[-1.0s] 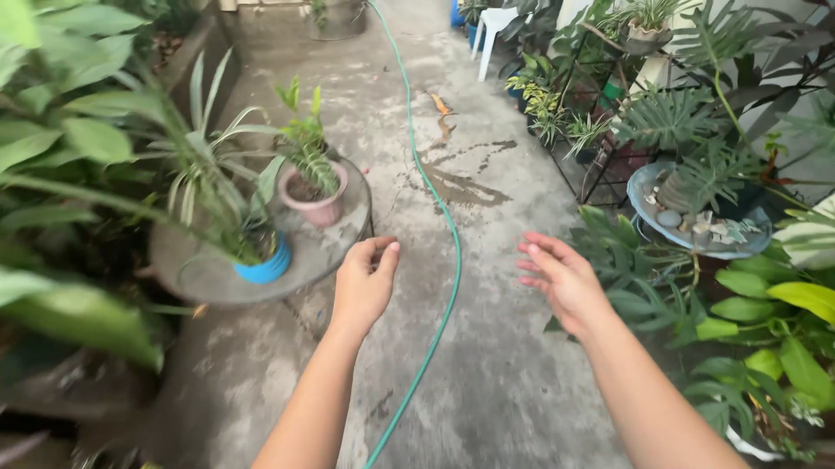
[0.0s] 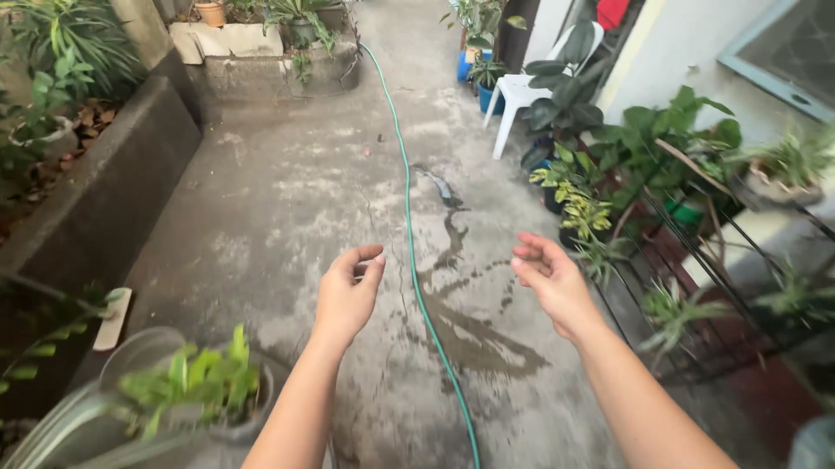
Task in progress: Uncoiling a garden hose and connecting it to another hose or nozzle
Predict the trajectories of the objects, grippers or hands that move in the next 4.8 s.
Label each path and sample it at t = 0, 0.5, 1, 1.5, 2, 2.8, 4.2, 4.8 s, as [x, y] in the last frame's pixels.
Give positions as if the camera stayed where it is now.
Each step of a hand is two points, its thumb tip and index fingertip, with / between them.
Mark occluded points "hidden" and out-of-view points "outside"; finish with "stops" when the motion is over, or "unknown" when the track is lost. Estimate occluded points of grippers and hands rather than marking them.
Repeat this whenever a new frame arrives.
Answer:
left hand: [377, 261]/[378, 251] [365, 121]/[366, 121] [355, 49]/[356, 50] [354, 11]/[357, 14] outside outside outside outside
right hand: [515, 266]/[522, 237] [462, 135]/[468, 121] [427, 64]/[432, 57] [425, 26]/[426, 27] outside outside outside outside

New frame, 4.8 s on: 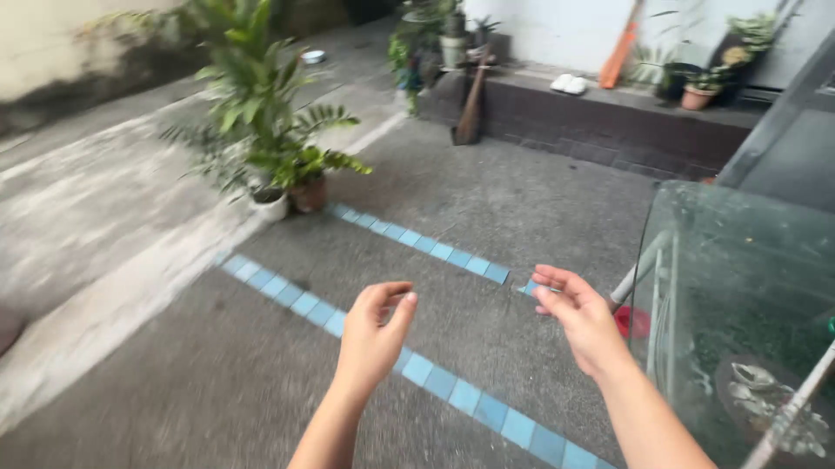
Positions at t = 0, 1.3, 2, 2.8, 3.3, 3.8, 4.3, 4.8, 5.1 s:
left hand: [414, 289]/[413, 279] [578, 59]/[581, 62] [692, 36]/[695, 38] outside outside outside outside outside outside
right hand: [541, 286]/[543, 264] [640, 93]/[648, 91] [755, 62]/[770, 62] outside outside outside outside outside outside

